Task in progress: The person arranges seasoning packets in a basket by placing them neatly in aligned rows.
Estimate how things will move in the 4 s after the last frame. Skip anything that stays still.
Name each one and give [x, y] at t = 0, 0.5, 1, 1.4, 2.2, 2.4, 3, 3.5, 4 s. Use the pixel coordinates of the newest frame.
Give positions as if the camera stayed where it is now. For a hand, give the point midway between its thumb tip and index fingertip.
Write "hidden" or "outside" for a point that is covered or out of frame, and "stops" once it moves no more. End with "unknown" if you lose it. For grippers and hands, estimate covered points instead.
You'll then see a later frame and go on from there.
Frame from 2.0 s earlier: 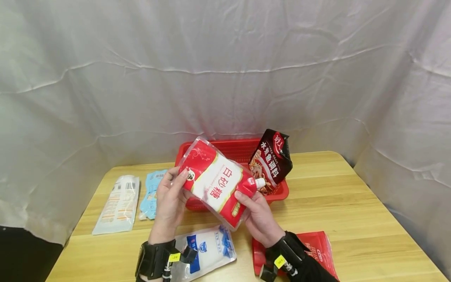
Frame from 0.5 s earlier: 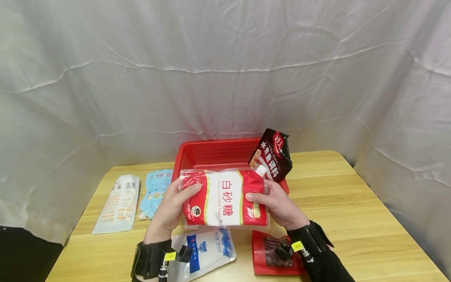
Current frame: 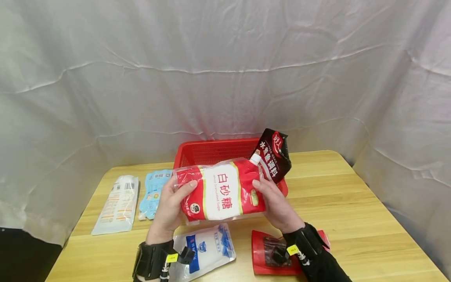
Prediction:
red and white spouted sugar pouch: [221, 190] [216, 180] [222, 181] [228, 180] [227, 193] [227, 196] [227, 197] [232, 205] [231, 201]
left hand: [197, 177] [192, 171] [199, 175] [196, 175] [214, 189] stops
right hand: [249, 180] [251, 172] [249, 176] [257, 172] [250, 180] [247, 182] [249, 178] [245, 182] [244, 175]

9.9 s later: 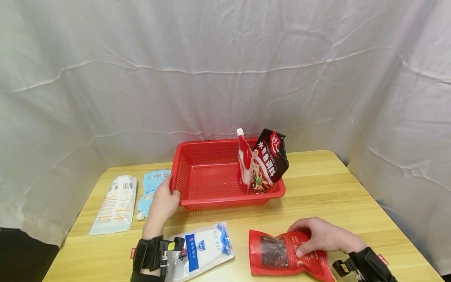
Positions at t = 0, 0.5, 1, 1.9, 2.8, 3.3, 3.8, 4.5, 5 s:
red dried chili packet: [290, 254] [286, 255] [277, 244] [247, 204] [224, 192] [224, 196] [224, 198] [214, 186] [210, 172]
left hand: [175, 181] [175, 181] [174, 181] [175, 181] [176, 176] [197, 178] [199, 182] [185, 174] [179, 171]
right hand: [293, 243] [293, 241] [287, 230] [261, 194] [237, 186] [236, 189] [236, 191] [244, 167] [240, 167]

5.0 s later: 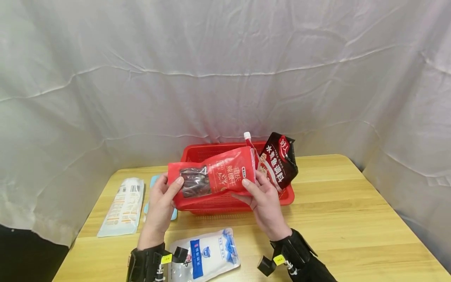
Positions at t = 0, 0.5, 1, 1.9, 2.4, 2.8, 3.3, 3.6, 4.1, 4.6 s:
red dried chili packet: [213, 178] [218, 180] [220, 180] [222, 194] [222, 199] [224, 197] [228, 199] [230, 192] [238, 162] [236, 162]
left hand: [184, 175] [191, 177] [190, 177] [209, 189] [220, 199] [219, 196] [222, 195] [217, 188] [184, 175] [181, 184]
right hand: [246, 173] [245, 175] [248, 174] [243, 183] [239, 188] [242, 185] [242, 184] [247, 177] [251, 168] [240, 165]

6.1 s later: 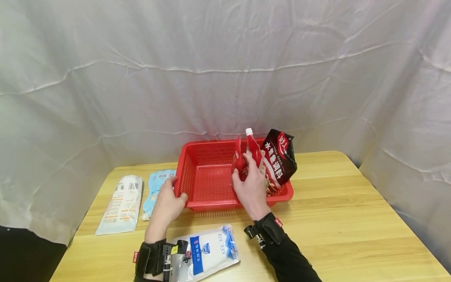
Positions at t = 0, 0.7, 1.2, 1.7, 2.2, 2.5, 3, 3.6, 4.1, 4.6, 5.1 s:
left hand: [181, 185] [181, 185] [180, 185] [181, 184] [195, 184] [214, 202] [220, 233] [221, 242] [221, 243] [222, 244] [226, 236]
right hand: [241, 161] [245, 162] [253, 181] [249, 200] stops

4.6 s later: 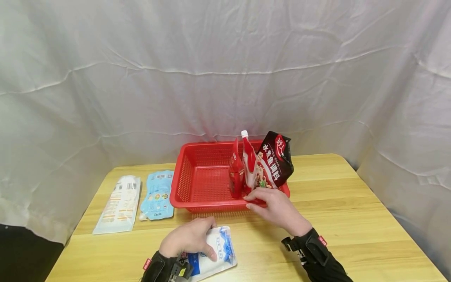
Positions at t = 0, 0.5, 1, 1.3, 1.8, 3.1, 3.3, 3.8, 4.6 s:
white and blue salt packet: [202, 256] [207, 251] [210, 246] [214, 237] [218, 225] [219, 207] [220, 197] [226, 182] [225, 182]
left hand: [218, 245] [222, 237] [226, 229] [228, 219] [230, 208] [222, 188] [212, 177] [198, 169] [203, 171]
right hand: [247, 203] [247, 202] [247, 198] [248, 189] [240, 194] [248, 194] [253, 189] [263, 181] [261, 182]

